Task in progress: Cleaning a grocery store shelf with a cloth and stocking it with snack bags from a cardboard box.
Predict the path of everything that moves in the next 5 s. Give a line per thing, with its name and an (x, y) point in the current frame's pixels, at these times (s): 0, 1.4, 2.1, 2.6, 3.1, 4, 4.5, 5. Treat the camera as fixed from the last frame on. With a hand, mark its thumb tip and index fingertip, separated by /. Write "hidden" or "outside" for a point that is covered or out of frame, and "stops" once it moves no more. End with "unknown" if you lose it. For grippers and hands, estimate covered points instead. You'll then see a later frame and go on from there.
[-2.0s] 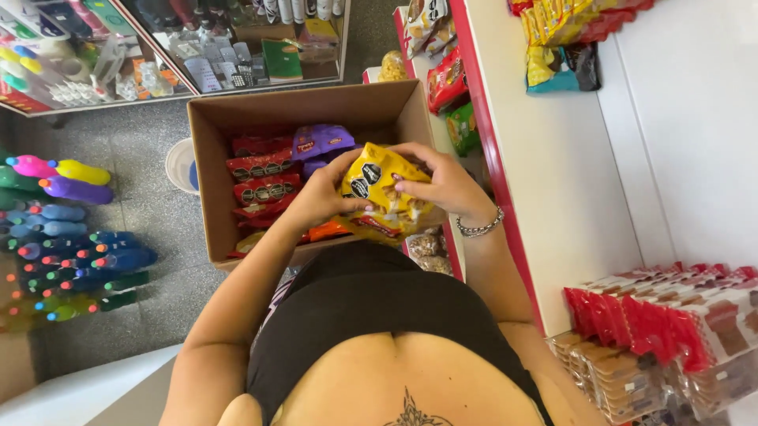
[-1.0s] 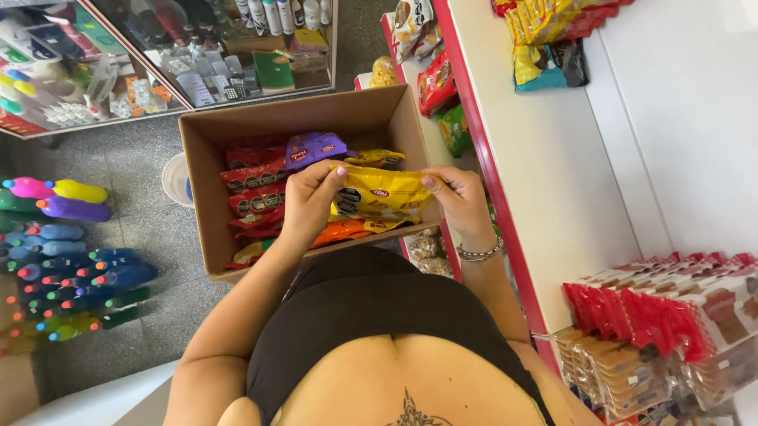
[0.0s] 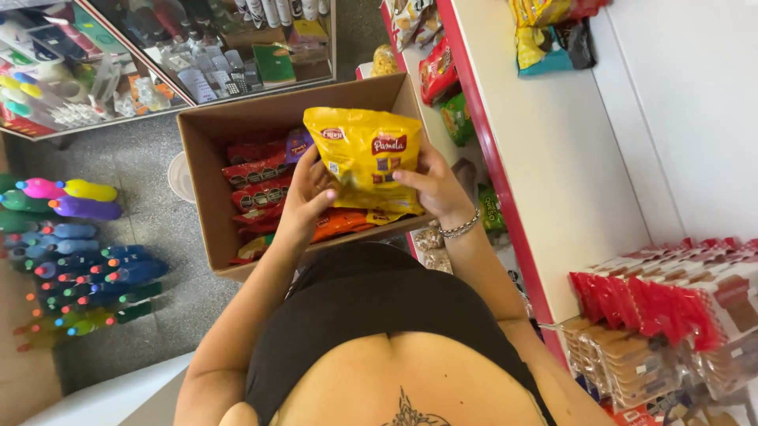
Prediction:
yellow Pamela snack bag: (367, 160) (389, 187) (503, 156) (600, 178) (695, 200) (687, 201) stops
left hand: (338, 193)/(320, 144) (378, 198)/(370, 181) (408, 226)/(424, 213) (374, 217)/(385, 211) (369, 219)/(377, 213) (371, 220)/(376, 214) (336, 205)/(338, 199) (379, 146)/(378, 144)
right hand: (385, 179)/(388, 131) (476, 131)/(446, 138) (523, 143)/(525, 167) unknown

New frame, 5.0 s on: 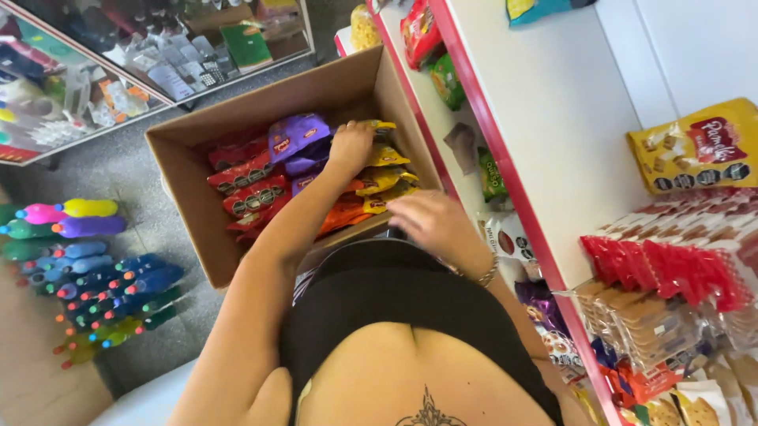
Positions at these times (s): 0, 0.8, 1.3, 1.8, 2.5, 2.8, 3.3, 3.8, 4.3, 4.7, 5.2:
yellow Pamela snack bag: (377, 127) (342, 192) (347, 212) (362, 218) (370, 220) (377, 201) (369, 196) (384, 148) (365, 181) (366, 209) (409, 191)
left hand: (370, 136)/(369, 134) (294, 203)/(287, 189) (357, 241)/(334, 189) (341, 213)/(337, 202) (307, 202)/(322, 197) (368, 237)/(358, 185) (369, 205)/(362, 203) (279, 169)/(329, 152) (346, 211)/(331, 181) (370, 187)/(369, 133) (404, 216)/(393, 196)
right hand: (394, 219)/(389, 209) (353, 206)/(359, 163) (335, 233)/(333, 194) (367, 207)/(367, 213) (405, 188)/(392, 184) (421, 159)/(412, 156) (368, 199)/(376, 174) (413, 144)/(392, 135) (489, 204)/(410, 172) (382, 235)/(370, 187) (447, 208)/(461, 155)

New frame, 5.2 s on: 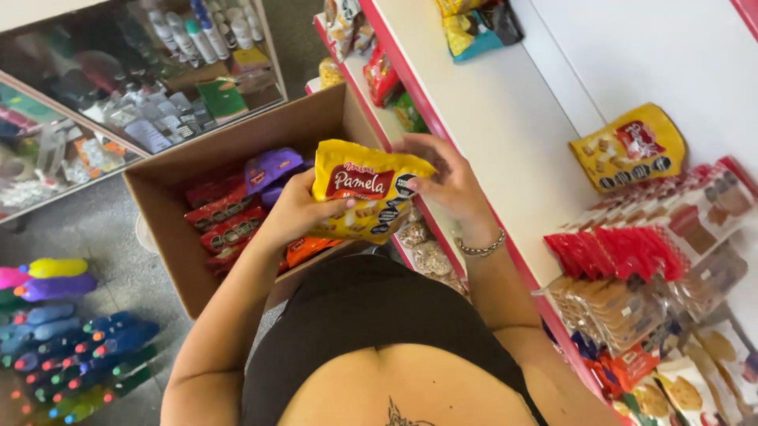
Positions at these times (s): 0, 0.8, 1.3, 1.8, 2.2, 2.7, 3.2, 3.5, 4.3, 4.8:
yellow Pamela snack bag: (367, 189) (587, 144) (599, 151) (614, 158) stops
yellow Pamela snack bag: hidden (349, 180) (349, 180) (349, 180) (357, 179) (352, 198) (330, 159) (319, 163) (338, 207) (332, 204)
left hand: (360, 206)/(350, 189) (341, 197)/(324, 139) (329, 205)/(326, 165) (316, 194)/(314, 181) (338, 177)/(339, 180) (303, 174)/(310, 167) (326, 179)/(326, 170) (329, 179)/(325, 171) (308, 182)/(318, 182) (294, 187)/(302, 193)
right hand: (396, 189)/(403, 142) (595, 133)/(598, 141) unknown

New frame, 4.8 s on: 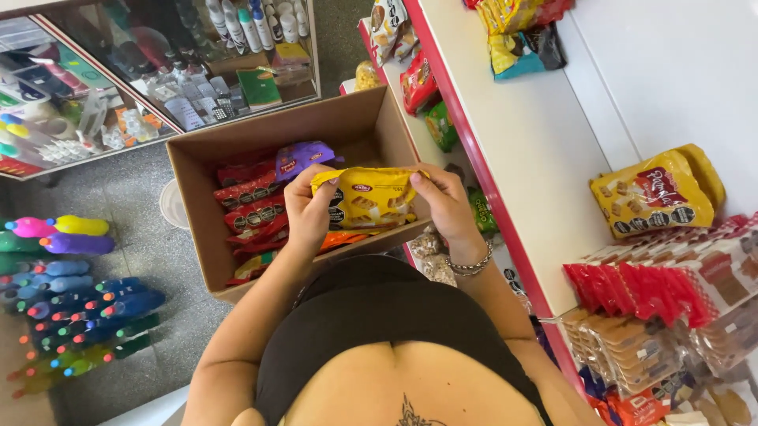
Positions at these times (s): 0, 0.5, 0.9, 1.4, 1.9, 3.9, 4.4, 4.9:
yellow Pamela snack bag: (370, 198) (362, 202) (361, 219) (363, 192) (368, 184) hidden (644, 200) (644, 200)
left hand: (334, 177)/(340, 184) (320, 178)/(339, 181) (325, 185)/(329, 182) (358, 190)/(357, 194) (365, 198)/(353, 186) (340, 210)/(345, 202) (357, 211)/(355, 198) (373, 190)/(386, 178)
right hand: (405, 174)/(392, 176) (411, 173)/(401, 187) (405, 167)/(401, 184) (384, 171)/(380, 172) (389, 189)/(388, 157) unknown

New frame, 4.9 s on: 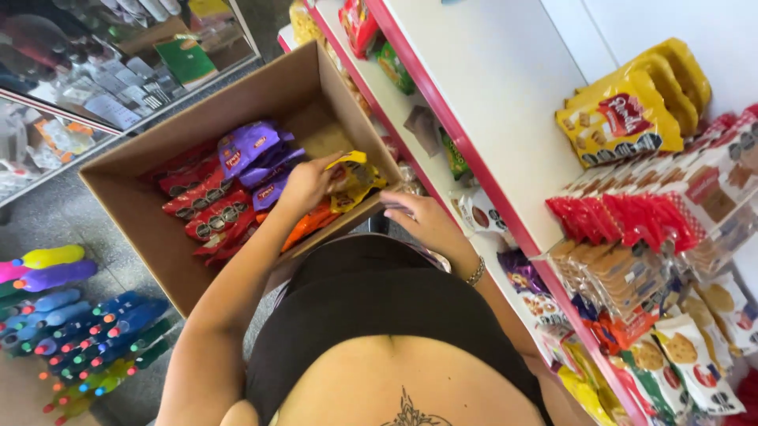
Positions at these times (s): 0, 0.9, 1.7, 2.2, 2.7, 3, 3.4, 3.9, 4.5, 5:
yellow Pamela snack bag: (347, 169) (287, 200) (290, 203) (285, 209) (257, 177) (290, 161) (340, 184) (308, 186) (312, 193) (323, 190)
left hand: (331, 172)/(342, 155) (264, 216)/(268, 197) (241, 186)/(251, 180) (211, 203)/(224, 170) (242, 189)/(247, 175) (241, 197)/(239, 173) (328, 219)/(311, 159) (305, 186)/(296, 175) (271, 176)/(282, 183) (314, 199)/(298, 177)
right hand: (385, 210)/(380, 192) (277, 192)/(289, 169) (315, 180)/(316, 175) (297, 153)/(294, 153) (310, 126)/(284, 141) (315, 131)/(305, 135) (287, 167)/(325, 178) (298, 168)/(307, 169) (308, 169)/(313, 167) (346, 142)/(329, 166)

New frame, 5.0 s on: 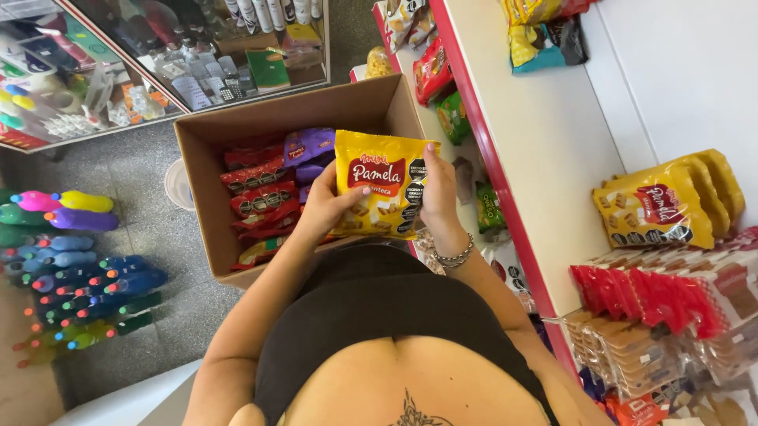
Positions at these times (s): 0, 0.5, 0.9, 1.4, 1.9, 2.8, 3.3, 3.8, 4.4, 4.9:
yellow Pamela snack bag: (381, 185) (425, 189) (610, 178) (629, 203) (621, 199) (635, 213) stops
yellow Pamela snack bag: (396, 213) (396, 213) (396, 213) (396, 213) (396, 213) (411, 201) (414, 180) (388, 174) (369, 149) (401, 178)
left hand: (375, 187)/(364, 167) (398, 210)/(399, 169) (366, 199)/(371, 185) (359, 201)/(364, 187) (340, 202)/(345, 194) (410, 205)/(403, 204) (404, 188)/(401, 187) (346, 189)/(352, 136) (356, 162)/(338, 129) (377, 195)/(394, 154)
right hand: (425, 141)/(401, 160) (469, 177)/(464, 174) (642, 172)/(644, 191) (676, 210)/(675, 221) (658, 198)/(708, 184) (450, 239)/(452, 223) (430, 207)/(451, 163) (444, 143)/(423, 148) (412, 183)/(413, 174) (379, 209)/(405, 135)

